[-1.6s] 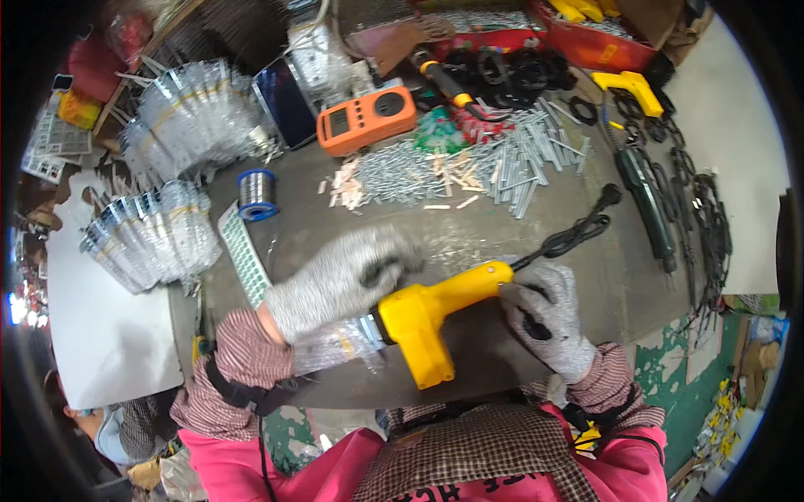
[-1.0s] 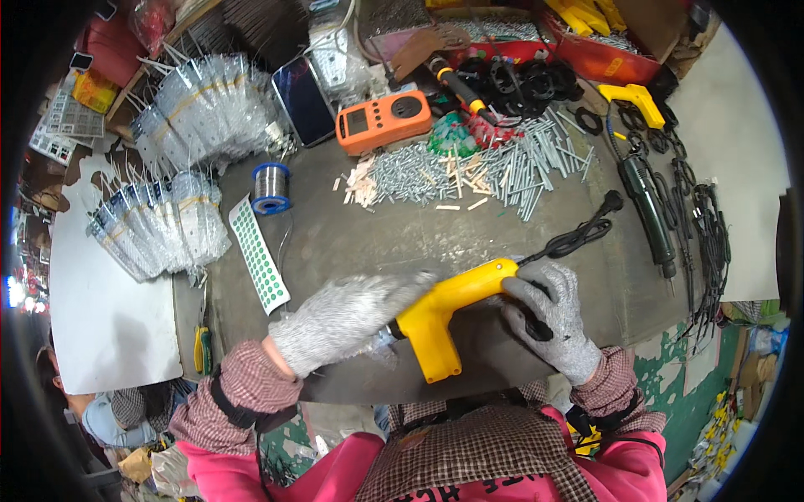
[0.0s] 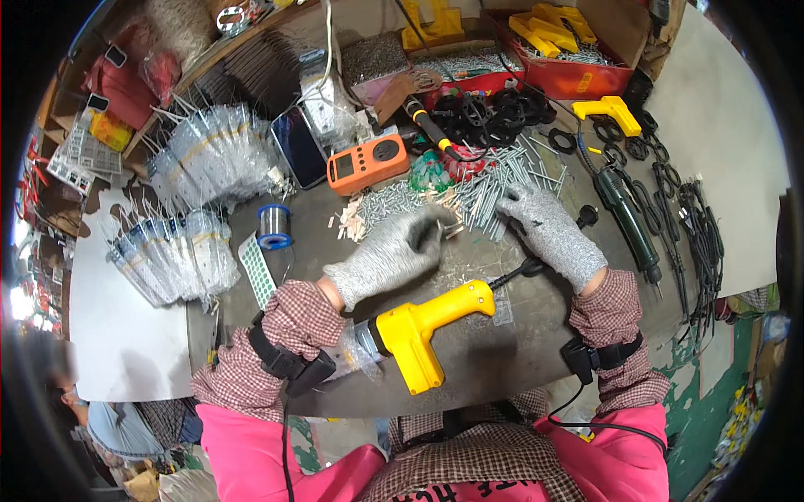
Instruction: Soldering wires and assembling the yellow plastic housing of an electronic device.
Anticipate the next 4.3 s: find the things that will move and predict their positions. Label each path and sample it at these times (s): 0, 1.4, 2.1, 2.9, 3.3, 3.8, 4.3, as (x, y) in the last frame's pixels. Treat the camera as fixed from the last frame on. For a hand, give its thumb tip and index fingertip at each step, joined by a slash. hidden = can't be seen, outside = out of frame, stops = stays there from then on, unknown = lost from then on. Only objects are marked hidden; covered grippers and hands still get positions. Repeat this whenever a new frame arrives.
yellow corded device with bubble-wrapped plate: (407, 330) (415, 329) (419, 333) (431, 337) (425, 340) stops
dark green electric screwdriver: (627, 220) (627, 220) (627, 220) (543, 273) (507, 307) (543, 281) (491, 298)
left hand: (437, 243)/(451, 223) (426, 363)/(417, 285) (416, 370)/(418, 306) (463, 330)/(489, 287) (466, 322)/(478, 288) (467, 331)/(478, 286) (463, 335)/(466, 297)
right hand: (515, 223)/(501, 208) (471, 305)/(462, 288) (452, 339)/(431, 318) (592, 302)/(542, 239) (576, 353)/(506, 288) (610, 336)/(557, 231) (537, 362)/(504, 244)

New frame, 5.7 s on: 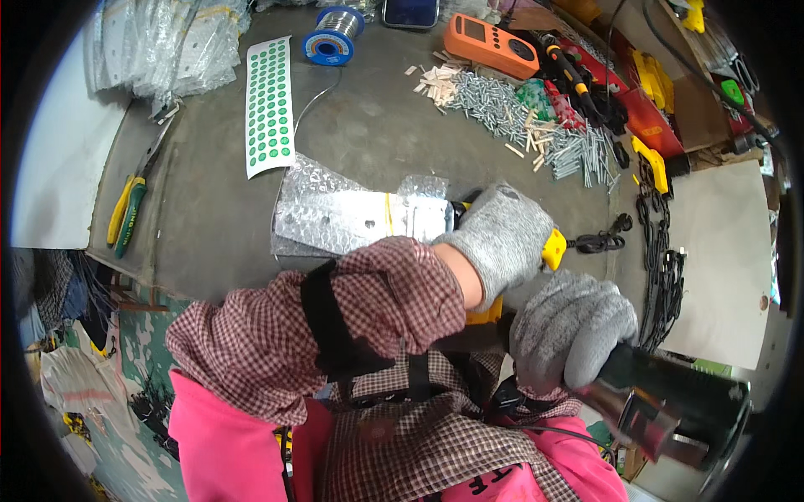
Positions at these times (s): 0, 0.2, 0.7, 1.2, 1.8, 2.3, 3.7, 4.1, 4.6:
yellow corded device with bubble-wrapped plate: (459, 232) (468, 231) (528, 233) (470, 239) (465, 245) (468, 240) (463, 249) (486, 222) (487, 212)
dark green electric screwdriver: (628, 379) (635, 368) (620, 243) (594, 240) (585, 244) (590, 241) (589, 279) (641, 239) (644, 215)
left hand: (526, 258)/(527, 241) (530, 263)/(532, 233) (476, 250)/(489, 179) (400, 281)/(412, 209) (411, 289)/(418, 217) (417, 283)/(427, 204) (415, 288)/(423, 213) (440, 259)/(454, 197) (468, 247)/(477, 208)
right hand: (596, 395)/(577, 375) (629, 371)/(603, 378) (664, 263)/(659, 220) (644, 241)/(631, 221) (649, 239)/(630, 222) (658, 237)/(639, 215) (654, 271)/(635, 251) (663, 265)/(643, 176) (548, 284)/(548, 185)

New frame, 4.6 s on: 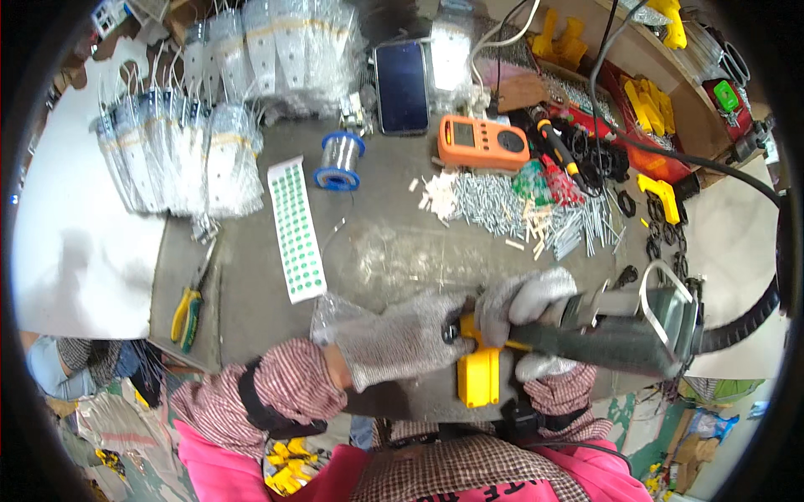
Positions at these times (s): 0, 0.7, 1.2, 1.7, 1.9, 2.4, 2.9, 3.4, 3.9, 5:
yellow corded device with bubble-wrapped plate: (475, 334) (486, 356) (491, 354) (472, 352) (475, 352) (481, 356) (490, 361) (493, 397) (493, 397) (477, 351)
dark green electric screwdriver: (597, 336) (699, 380) (671, 420) (593, 442) (603, 443) (609, 408) (654, 309) (657, 328) stops
sheet of green dot stickers: (295, 230) (295, 230) (295, 230) (295, 230) (295, 230) (295, 230) (295, 230) (289, 190) (391, 289) (332, 200)
left hand: (472, 347)/(479, 311) (506, 344)/(522, 290) (527, 332)/(513, 310) (533, 329)/(532, 309) (537, 333)/(536, 314) (536, 330)/(535, 302) (539, 329)/(522, 298) (292, 227)/(273, 198) (388, 321)/(378, 271) (302, 265)/(281, 209)
right hand: (515, 391)/(513, 323) (714, 408)/(731, 277) (666, 450)/(680, 348) (566, 450)/(528, 440) (578, 443)/(547, 441) (593, 426)/(555, 393) (641, 333)/(650, 309) (565, 314)/(568, 271) (410, 319)/(450, 201) (516, 337)/(526, 329)

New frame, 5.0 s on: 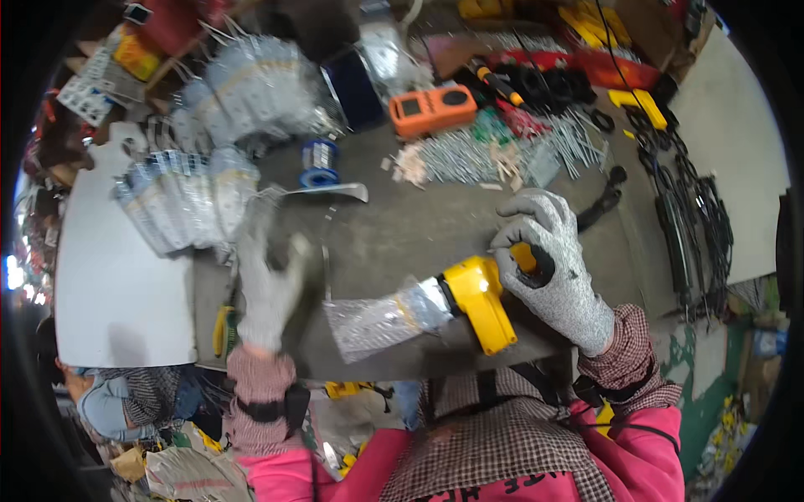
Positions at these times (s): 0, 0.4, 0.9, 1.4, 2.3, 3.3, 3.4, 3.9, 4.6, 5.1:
yellow corded device with bubble-wrapped plate: (472, 284) (453, 314) (473, 334) (296, 417) hidden hidden hidden hidden hidden hidden
black plastic ring: (602, 120) (602, 120) hidden hidden hidden (594, 110) (582, 116) (539, 242) (532, 272) hidden
left hand: (301, 242)/(275, 202) (412, 368)/(404, 320) (481, 223)/(471, 158) (214, 402)/(222, 399) (334, 371)/(330, 354) (489, 313)/(505, 270) (497, 304)/(515, 263) (513, 289)/(528, 257) (526, 285)/(522, 257) (501, 316)/(504, 267)
right hand: (500, 258)/(503, 244) (612, 265)/(596, 230) (645, 111)/(628, 49) (559, 218)/(545, 205) (560, 224)/(554, 224) (610, 124)/(594, 101) (594, 129)/(585, 110) (545, 239)/(541, 229) (536, 260)/(537, 249) (645, 107)/(656, 96)

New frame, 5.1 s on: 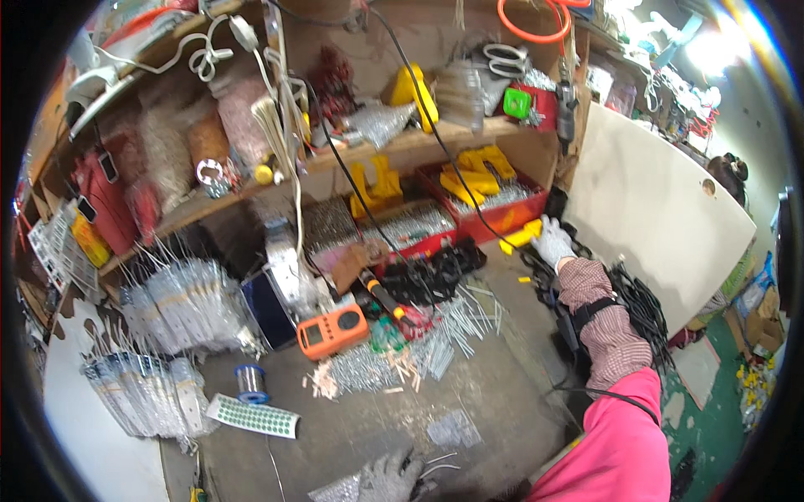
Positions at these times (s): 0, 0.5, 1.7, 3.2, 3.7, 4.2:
dark green electric screwdriver: (582, 350) (582, 350) (582, 350) (582, 350) (582, 350) (574, 336)
bubble-wrapped heating plate with wires: (352, 488) (338, 488) (375, 489) (342, 488) stops
yellow plastic housing half: (524, 233) (443, 414) (456, 452) (468, 448) (433, 454) (429, 459)
left hand: (429, 485)/(419, 452) (421, 492)/(403, 449) (461, 385)/(463, 374) (423, 490)/(423, 453) (418, 491)/(398, 455) (414, 494)/(397, 457)
right hand: (535, 239)/(544, 222) (470, 406)/(447, 404) (523, 395)/(513, 383) (497, 454)/(490, 439) (460, 468)/(458, 442) (569, 351)/(580, 332)

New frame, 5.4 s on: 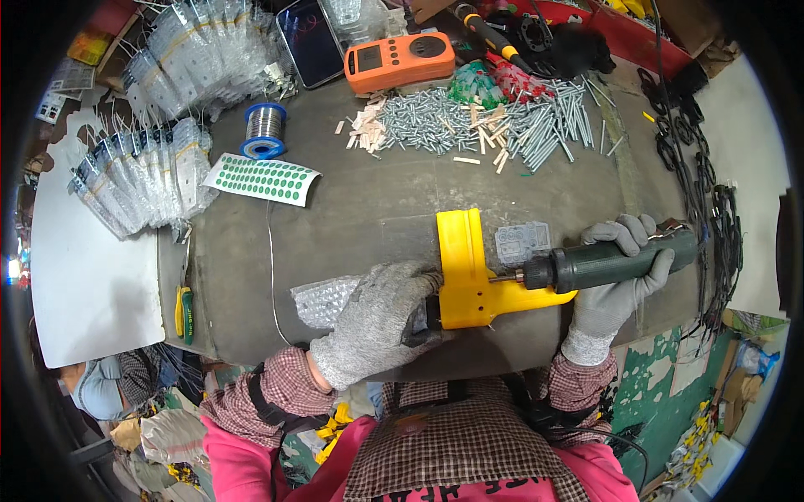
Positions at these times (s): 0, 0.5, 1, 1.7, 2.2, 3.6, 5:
dark green electric screwdriver: (603, 261) (601, 256) (607, 284) (601, 288) (600, 293) (670, 167) (670, 167)
yellow plastic housing half: (475, 289) (470, 283) (463, 276) (463, 279) (460, 282) (488, 294) (489, 308)
left hand: (446, 336)/(436, 277) (446, 330)/(432, 271) (395, 328)/(421, 307) (406, 340)/(422, 315) (402, 341)/(428, 315) (446, 330)/(454, 272) (461, 321)/(484, 286)
right hand: (672, 255)/(654, 238) (676, 250)/(654, 228) (677, 281)/(660, 259) (675, 286)/(649, 275) (670, 294)/(644, 274) (593, 99)/(598, 86) (506, 81)/(515, 56)

